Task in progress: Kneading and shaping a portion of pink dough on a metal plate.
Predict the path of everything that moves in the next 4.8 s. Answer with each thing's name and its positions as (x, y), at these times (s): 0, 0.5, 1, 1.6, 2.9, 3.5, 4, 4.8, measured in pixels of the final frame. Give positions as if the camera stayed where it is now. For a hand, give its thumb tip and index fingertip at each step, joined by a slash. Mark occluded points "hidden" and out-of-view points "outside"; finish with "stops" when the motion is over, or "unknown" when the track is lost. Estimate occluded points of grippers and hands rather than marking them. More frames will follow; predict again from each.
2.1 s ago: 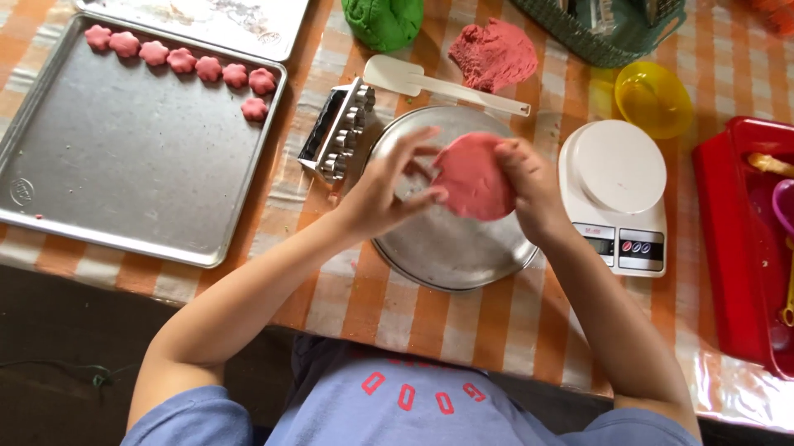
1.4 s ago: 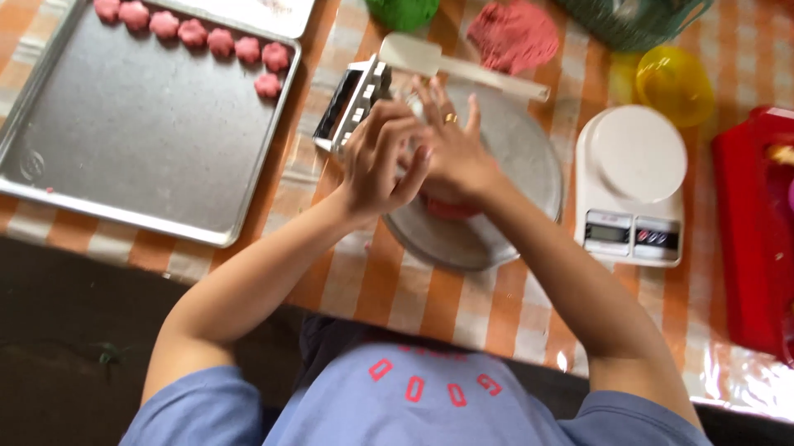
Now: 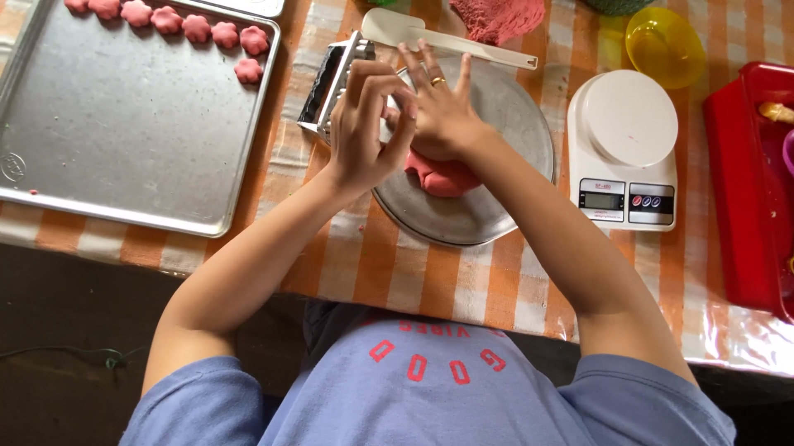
smooth pink dough portion: (444, 164) (451, 158) (452, 177) (462, 157) (461, 154) (453, 157) (450, 145) (450, 143)
left hand: (410, 103)/(405, 97) (402, 108)/(398, 102) (404, 113)/(405, 111) (406, 113)/(406, 115) (474, 69)/(485, 37) (442, 60)/(452, 34) (511, 135)/(542, 115) (519, 195)/(493, 186)
right hand: (378, 114)/(381, 60) (433, 114)/(436, 96) (429, 147)/(460, 138) (469, 175)/(486, 173) (500, 43)/(494, 34) (483, 91)/(471, 58) (460, 82)/(466, 72) (420, 78)/(410, 59)

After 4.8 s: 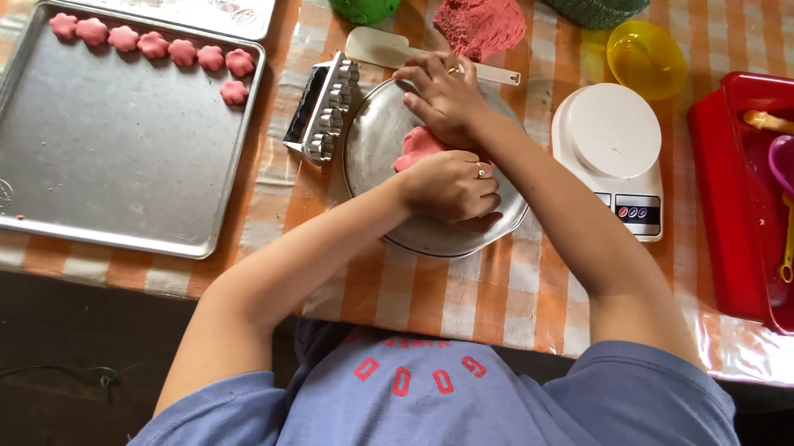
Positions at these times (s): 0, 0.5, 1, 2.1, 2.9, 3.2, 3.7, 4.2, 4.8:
smooth pink dough portion: (437, 159) (443, 164) (445, 162) (450, 167) (445, 160) (447, 158) (442, 166) (439, 177) (473, 117)
left hand: (504, 209)/(479, 201) (438, 73)/(442, 58) (419, 89)/(430, 55) (448, 112)/(470, 110) (439, 229)/(443, 181) (427, 208)/(439, 181) (419, 186)/(420, 116) (434, 182)/(436, 129) (442, 122)/(462, 106)
right hand: (406, 95)/(397, 77) (461, 71)/(453, 52) (454, 74)/(454, 67) (442, 239)/(449, 170) (447, 270)/(453, 197) (474, 247)/(462, 200) (463, 200)/(469, 111) (460, 206)/(464, 147) (484, 137)/(485, 118)

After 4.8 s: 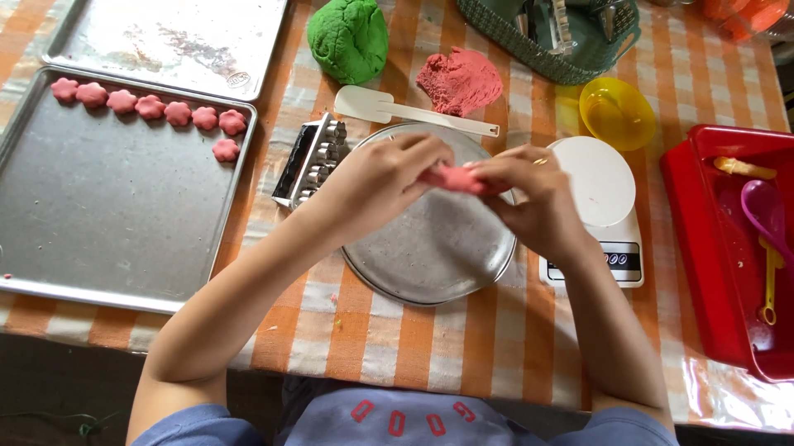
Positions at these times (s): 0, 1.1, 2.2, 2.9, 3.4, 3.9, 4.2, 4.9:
smooth pink dough portion: (454, 180) (428, 204) (435, 205) (428, 203) (426, 197) (440, 203) (434, 201) (444, 202)
left hand: (425, 184)/(443, 172) (412, 249)/(419, 244) (391, 211)/(404, 224) (414, 232)/(427, 240) (408, 222)/(425, 229) (407, 220)/(424, 221) (399, 220)/(414, 224) (430, 220)/(430, 209)
right hand: (466, 196)/(466, 181) (441, 258)/(452, 248) (445, 244)/(440, 239) (446, 233)/(445, 227) (437, 239)/(458, 234) (452, 226)/(441, 218) (443, 238)/(447, 217) (452, 223)/(445, 196)

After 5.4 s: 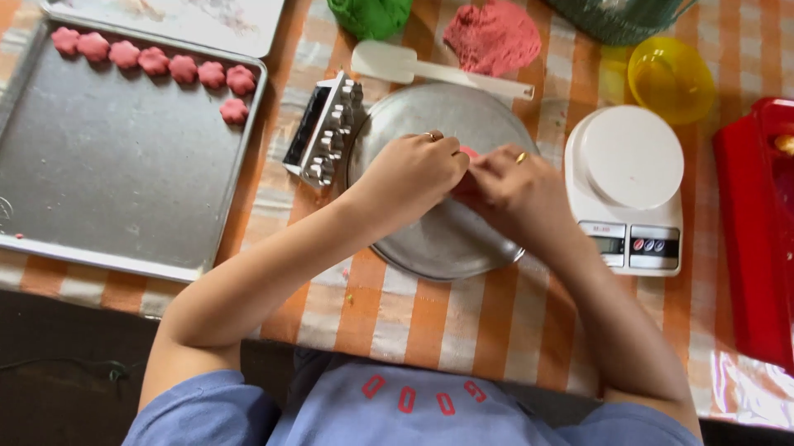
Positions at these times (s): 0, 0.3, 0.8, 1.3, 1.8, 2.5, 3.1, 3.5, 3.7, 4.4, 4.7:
smooth pink dough portion: (462, 173) (465, 165) (463, 165) (458, 148) (454, 145) (460, 156) (454, 151) (458, 150) (460, 147) (453, 156) (451, 155)
left hand: (439, 180)/(448, 170) (435, 187)/(439, 171) (429, 167)/(446, 148) (448, 167)/(444, 128) (446, 183)/(446, 108) (449, 165)/(455, 138) (450, 178)/(455, 117) (461, 164)/(460, 125) (459, 160)/(456, 139) (453, 181)/(433, 132) (442, 165)/(438, 144)
right hand: (460, 190)/(467, 171) (466, 183)/(465, 158) (461, 182)/(459, 156) (453, 182)/(461, 124) (462, 172)/(463, 126) (473, 163)/(475, 123) (456, 175)/(463, 129) (458, 167)/(461, 129) (456, 163)/(461, 141) (455, 162)/(464, 133) (448, 170)/(454, 137)

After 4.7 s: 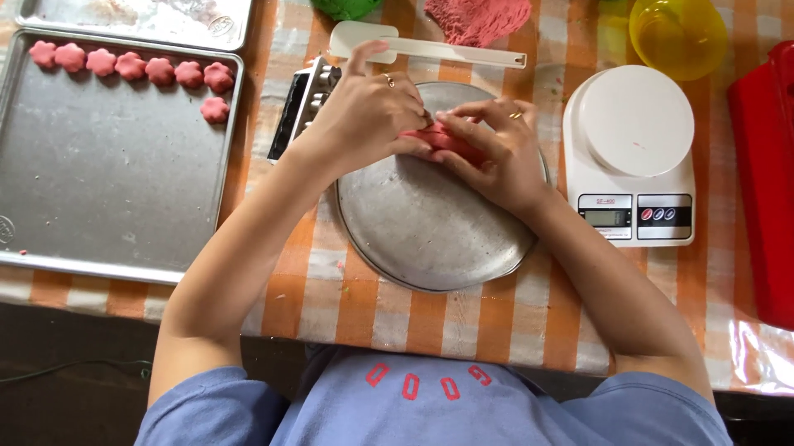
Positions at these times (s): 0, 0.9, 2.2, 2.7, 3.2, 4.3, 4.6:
smooth pink dough portion: (437, 140) (458, 149) (473, 137) (478, 199) (477, 172) (477, 189) (475, 178)
left hand: (429, 150)/(424, 129) (449, 165)/(456, 117) (468, 154)/(467, 110) (493, 199)/(496, 201) (483, 193)/(482, 154) (473, 191)/(497, 153) (460, 171)/(492, 140)
right hand: (433, 155)/(437, 121) (464, 156)/(471, 141) (493, 166)/(501, 88) (500, 187)/(518, 72) (444, 201)/(445, 131) (472, 173)/(464, 156) (459, 205)/(466, 118)

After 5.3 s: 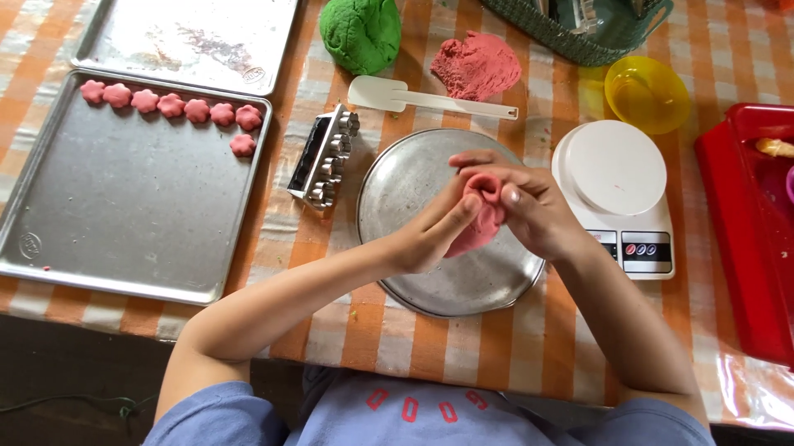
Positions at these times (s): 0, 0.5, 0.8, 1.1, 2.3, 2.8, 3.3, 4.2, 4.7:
smooth pink dough portion: (476, 214) (467, 231) (465, 211) (459, 210) (433, 155) (532, 196) (486, 226) (476, 221) (478, 227)
left hand: (479, 201)/(509, 189) (472, 183)/(507, 195) (479, 173)/(494, 185) (473, 179)/(482, 195) (451, 125)/(450, 121) (509, 249)/(521, 190) (495, 201)/(507, 250) (472, 181)/(511, 193) (491, 200)/(498, 241)
right hand: (506, 191)/(462, 180) (485, 196)/(469, 174) (530, 193)/(493, 146) (490, 196)/(472, 156) (442, 224)/(453, 156) (554, 210)/(539, 172) (515, 242)/(453, 198) (481, 215)/(463, 210) (481, 211)/(456, 200)

